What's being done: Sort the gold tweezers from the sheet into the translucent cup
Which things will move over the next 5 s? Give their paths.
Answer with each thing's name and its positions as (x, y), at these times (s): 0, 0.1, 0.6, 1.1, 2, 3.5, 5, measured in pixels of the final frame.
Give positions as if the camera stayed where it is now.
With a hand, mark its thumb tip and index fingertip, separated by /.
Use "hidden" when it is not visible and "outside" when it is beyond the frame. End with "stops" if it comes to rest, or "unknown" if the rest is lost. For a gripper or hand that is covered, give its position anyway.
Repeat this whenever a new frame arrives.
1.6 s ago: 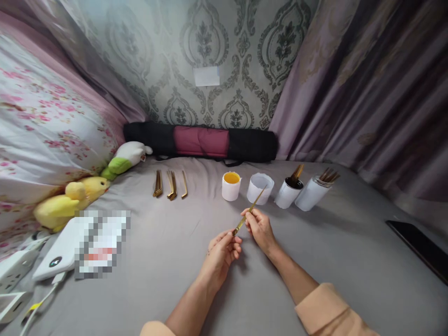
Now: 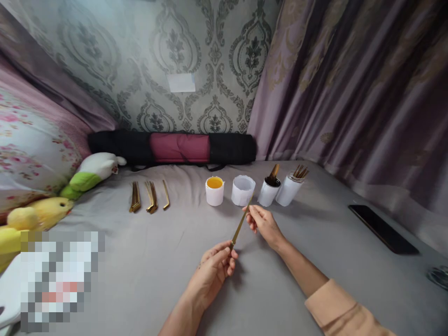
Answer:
slim gold tweezers: (242, 223) (242, 222) (244, 222) (245, 224) (259, 215) (297, 168) (274, 177)
right hand: (251, 208)/(243, 211) (255, 204)/(246, 207) (260, 194)/(253, 197) (263, 196)/(257, 200) (281, 189)/(276, 194) (323, 147)/(314, 150) (276, 166)/(271, 170)

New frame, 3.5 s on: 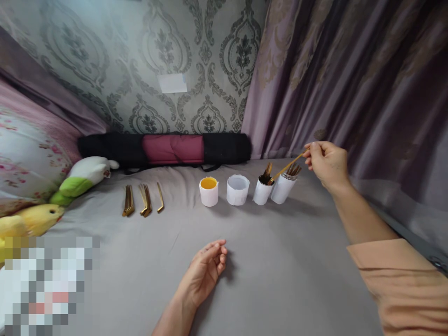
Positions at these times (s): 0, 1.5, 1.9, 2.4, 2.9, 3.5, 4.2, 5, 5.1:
slim gold tweezers: (289, 165) (267, 175) (267, 174) (268, 173) (268, 173) hidden hidden hidden hidden
right hand: (313, 144)/(305, 147) (269, 164)/(264, 168) (269, 164)/(266, 162) (274, 163)/(271, 162) (276, 164)/(273, 163) (278, 163)/(276, 164) (275, 169)/(272, 170) (241, 203)/(240, 208) (233, 209)/(233, 215)

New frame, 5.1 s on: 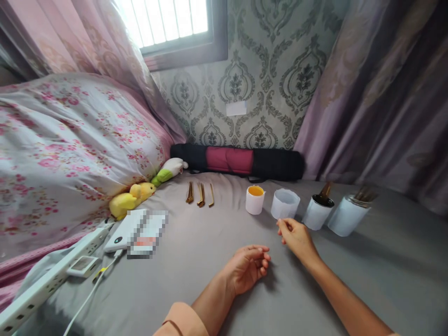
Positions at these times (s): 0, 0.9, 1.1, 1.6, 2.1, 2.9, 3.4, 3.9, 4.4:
left hand: (264, 252)/(268, 249) (249, 231)/(249, 232) (237, 225)/(237, 225) (217, 215)/(218, 215) (211, 205)/(212, 205) stops
right hand: (279, 220)/(278, 227) (276, 227)/(275, 238) stops

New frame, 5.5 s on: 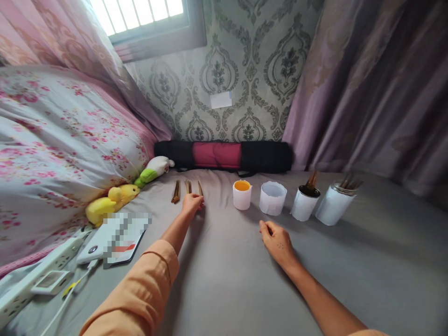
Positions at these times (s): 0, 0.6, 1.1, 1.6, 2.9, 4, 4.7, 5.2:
slim gold tweezers: (201, 193) (206, 198) (211, 205) (215, 210) (228, 209) (257, 214) (262, 222) (264, 221)
left hand: (204, 198)/(204, 199) (210, 202)/(212, 202) (219, 215)/(219, 211) (227, 222)/(228, 219) (234, 235)/(238, 230) (234, 244)/(243, 234) (236, 244)/(244, 236) (236, 236)/(240, 234)
right hand: (261, 222)/(261, 234) (262, 223)/(261, 234) (261, 223)/(261, 234) (261, 224)/(260, 234) (262, 224)/(257, 226) (256, 228)/(252, 223) (259, 225)/(254, 224) (262, 222)/(258, 223)

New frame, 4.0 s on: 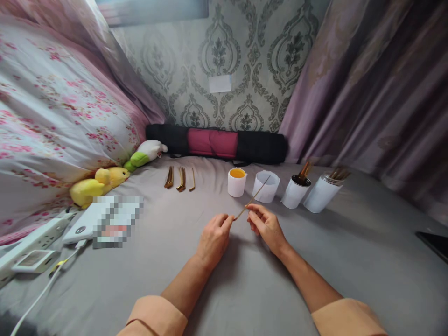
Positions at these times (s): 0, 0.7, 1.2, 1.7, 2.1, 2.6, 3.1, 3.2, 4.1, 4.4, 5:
slim gold tweezers: (251, 200) (256, 207) (257, 206) (257, 207) (257, 208) (257, 208) (257, 208) (257, 208) (256, 216) (257, 216) (263, 217)
left hand: (228, 227)/(237, 218) (230, 226)/(237, 220) (230, 220)/(233, 218) (233, 218)/(234, 219) (237, 222)/(240, 225) (240, 226)/(242, 228) (240, 229)/(242, 229) stops
right hand: (250, 212)/(246, 207) (253, 209)/(248, 209) (256, 206)/(251, 208) (257, 206)/(252, 208) (257, 207)/(251, 208) (256, 208)/(250, 211) (256, 208)/(250, 210) (257, 207)/(251, 209) (280, 197)/(274, 199) (283, 195)/(277, 198) (292, 194)/(287, 199)

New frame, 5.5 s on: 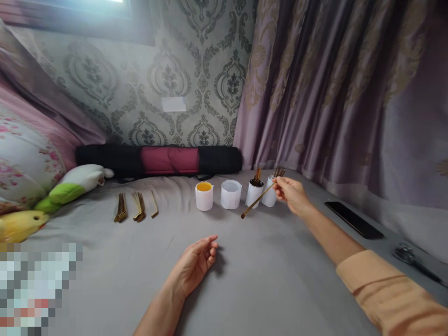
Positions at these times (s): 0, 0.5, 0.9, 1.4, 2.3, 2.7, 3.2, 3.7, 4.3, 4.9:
slim gold tweezers: (258, 200) (273, 180) (277, 167) (270, 171) (259, 176) stops
right hand: (276, 177)/(273, 182) (292, 156)/(289, 163) (296, 143)/(292, 150) (284, 148)/(280, 153) (265, 161)/(261, 165) (261, 165)/(258, 168) (259, 168)/(257, 169) (259, 166)/(257, 167) (259, 168)/(260, 167) (261, 165)/(261, 168)

